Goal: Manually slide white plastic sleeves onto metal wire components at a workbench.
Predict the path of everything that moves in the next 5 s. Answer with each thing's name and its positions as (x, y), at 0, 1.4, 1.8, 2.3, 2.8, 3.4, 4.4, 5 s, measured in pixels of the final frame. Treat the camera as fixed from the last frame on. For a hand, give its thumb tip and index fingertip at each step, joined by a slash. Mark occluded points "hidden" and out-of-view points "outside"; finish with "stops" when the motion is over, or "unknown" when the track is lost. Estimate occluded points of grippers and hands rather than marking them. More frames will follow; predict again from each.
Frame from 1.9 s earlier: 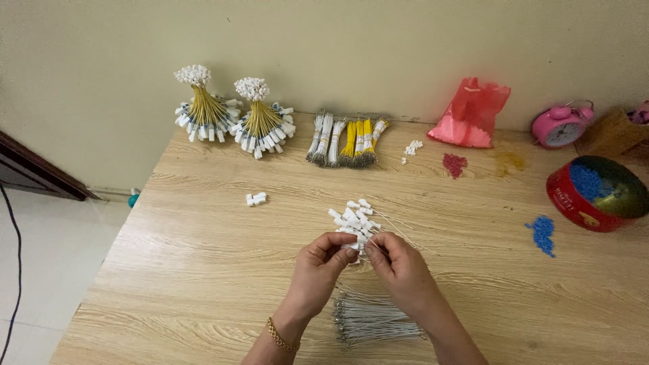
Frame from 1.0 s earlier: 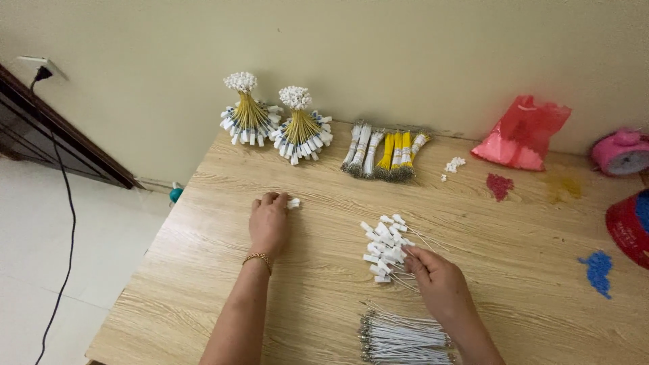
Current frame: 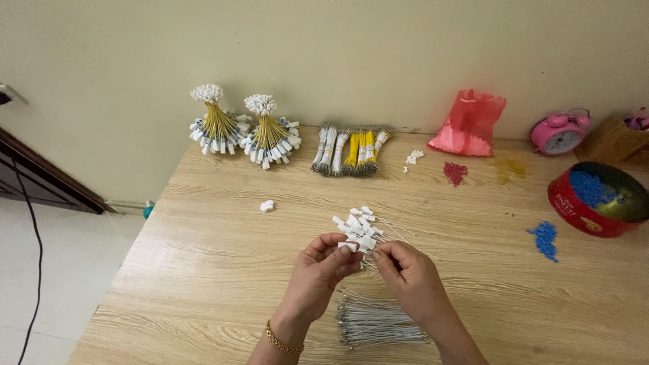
white plastic sleeve: (348, 246) (355, 251) (353, 250) (353, 277) (354, 270) (354, 270) hidden hidden
white plastic sleeve: hidden hidden hidden hidden (278, 239) (328, 245) (360, 259) (349, 250)
thin white wire with metal tip: (373, 252) (370, 255) (367, 253) (372, 280) hidden hidden hidden hidden
left hand: (344, 248)/(345, 239) (352, 252)/(353, 246) (355, 252)/(354, 247) (269, 223)/(270, 210) (282, 240)/(278, 230) (327, 251)/(331, 240) (350, 254)/(358, 251) (342, 250)/(347, 239)
right hand: (376, 256)/(377, 256) (371, 259)/(375, 252) (368, 254)/(371, 252) (368, 282)/(368, 277) (363, 313)/(373, 312) (378, 270)/(377, 265) (375, 262)/(375, 260) (374, 265)/(374, 261)

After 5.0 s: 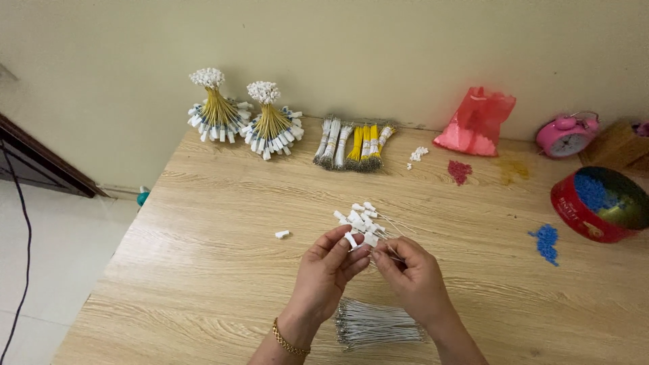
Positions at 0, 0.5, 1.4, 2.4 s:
white plastic sleeve: (351, 240) (357, 242) (355, 243) (379, 261)
white plastic sleeve: (282, 233) (282, 233) (282, 233) (363, 236)
right hand: (376, 256)/(376, 253) (375, 251)/(376, 251) (372, 248)/(373, 251) (384, 243)/(379, 238)

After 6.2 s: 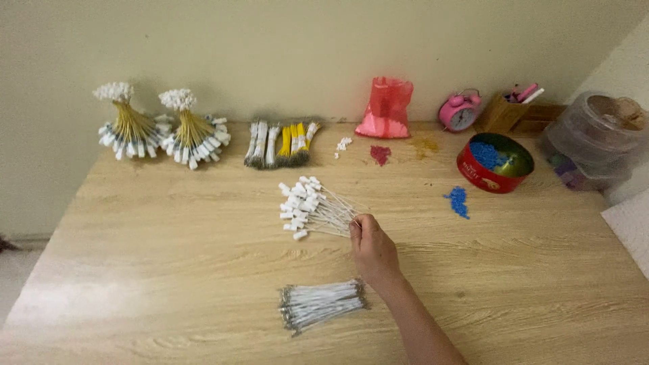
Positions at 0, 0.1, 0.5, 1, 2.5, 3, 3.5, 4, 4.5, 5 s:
clear plastic bag of white sleeves: hidden hidden outside outside outside outside outside outside (50, 292) (48, 301)
bunch of wires with white sleeves fitted: (314, 208) (307, 209) (302, 202) stops
right hand: (349, 228)/(353, 227) (342, 233)/(347, 231) (301, 271)/(297, 259) (278, 331)/(273, 319) unknown

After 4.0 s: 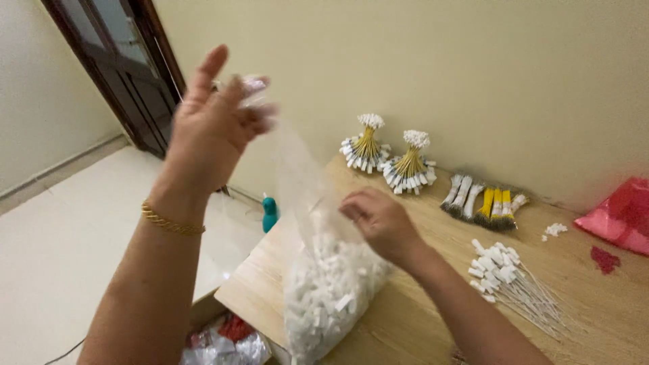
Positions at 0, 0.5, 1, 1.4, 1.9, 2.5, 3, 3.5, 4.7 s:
clear plastic bag of white sleeves: (324, 274) (344, 242) (308, 241) (311, 248) (318, 250) (328, 257) (326, 259) (336, 254) (318, 260)
pile of loose white plastic sleeves: hidden hidden hidden hidden hidden (438, 243) (443, 249) (451, 249) (454, 231)
left hand: (227, 86)/(226, 58) (321, 266)/(298, 235) (258, 230)/(264, 228) (255, 241)/(259, 237) (265, 249)/(255, 239) (342, 265)/(334, 201) (337, 251)/(327, 214) (367, 255)/(360, 188) (341, 227)/(351, 222)
right hand: (344, 211)/(343, 216) (391, 213)/(378, 220) (334, 226)/(338, 230) (341, 256)/(331, 239) (384, 250)/(379, 244) (344, 253)/(349, 241) (406, 248)/(407, 247) (409, 259)/(400, 237) (402, 243)/(404, 234)

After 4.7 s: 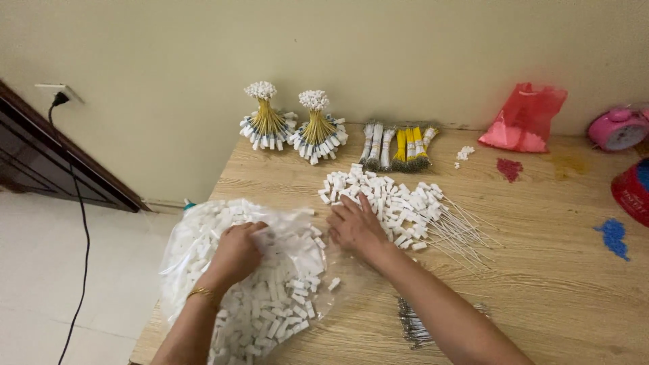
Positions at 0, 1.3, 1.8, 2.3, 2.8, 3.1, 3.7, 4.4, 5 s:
clear plastic bag of white sleeves: (253, 279) (184, 298) outside outside outside outside hidden hidden hidden
pile of loose white plastic sleeves: (370, 201) (366, 203) (366, 203) (366, 203) (366, 203) (366, 203) (389, 163) (353, 196) (359, 197)
bunch of wires with white sleeves fitted: (436, 215) (436, 215) (436, 215) (436, 215) (436, 215) (436, 215) (458, 169) (445, 203) (460, 206)
left hand: (258, 241)/(268, 230) (111, 256)/(94, 231) outside outside outside (132, 339)/(122, 339) (434, 218)/(430, 185) (423, 230)/(410, 183) (402, 212)/(402, 191)
right hand: (327, 231)/(327, 219) (160, 241)/(160, 241) (311, 293)/(311, 269) (341, 292)/(333, 273) (331, 284)/(321, 269) (333, 287)/(328, 266) (460, 225)/(462, 197) (457, 222)/(447, 200) (472, 224)/(458, 202)

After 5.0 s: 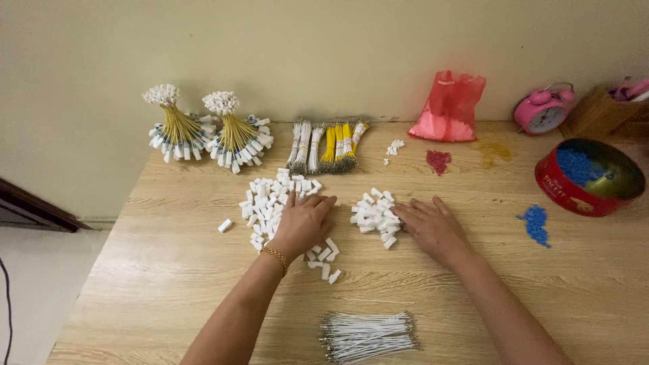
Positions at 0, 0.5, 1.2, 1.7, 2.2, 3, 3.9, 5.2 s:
white plastic sleeve: hidden hidden hidden hidden (338, 279) (358, 288) (355, 283) (361, 274)
thin white wire with metal tip: (375, 301) hidden hidden (366, 275) (363, 281) (376, 282) (380, 285) (374, 273)
left hand: (332, 221)/(333, 198) (313, 162)/(313, 161) (348, 235)/(345, 224) (323, 266)/(318, 259) (319, 270)/(336, 262) (345, 288)/(362, 278) (337, 275)/(357, 275) (347, 269)/(356, 265)
right hand: (406, 227)/(393, 205) (410, 229)/(393, 210) (361, 307)/(366, 295) (363, 284)/(368, 289) (360, 298)/(361, 288) (379, 294)/(385, 286) (382, 296)/(384, 291) (374, 275)/(378, 274)

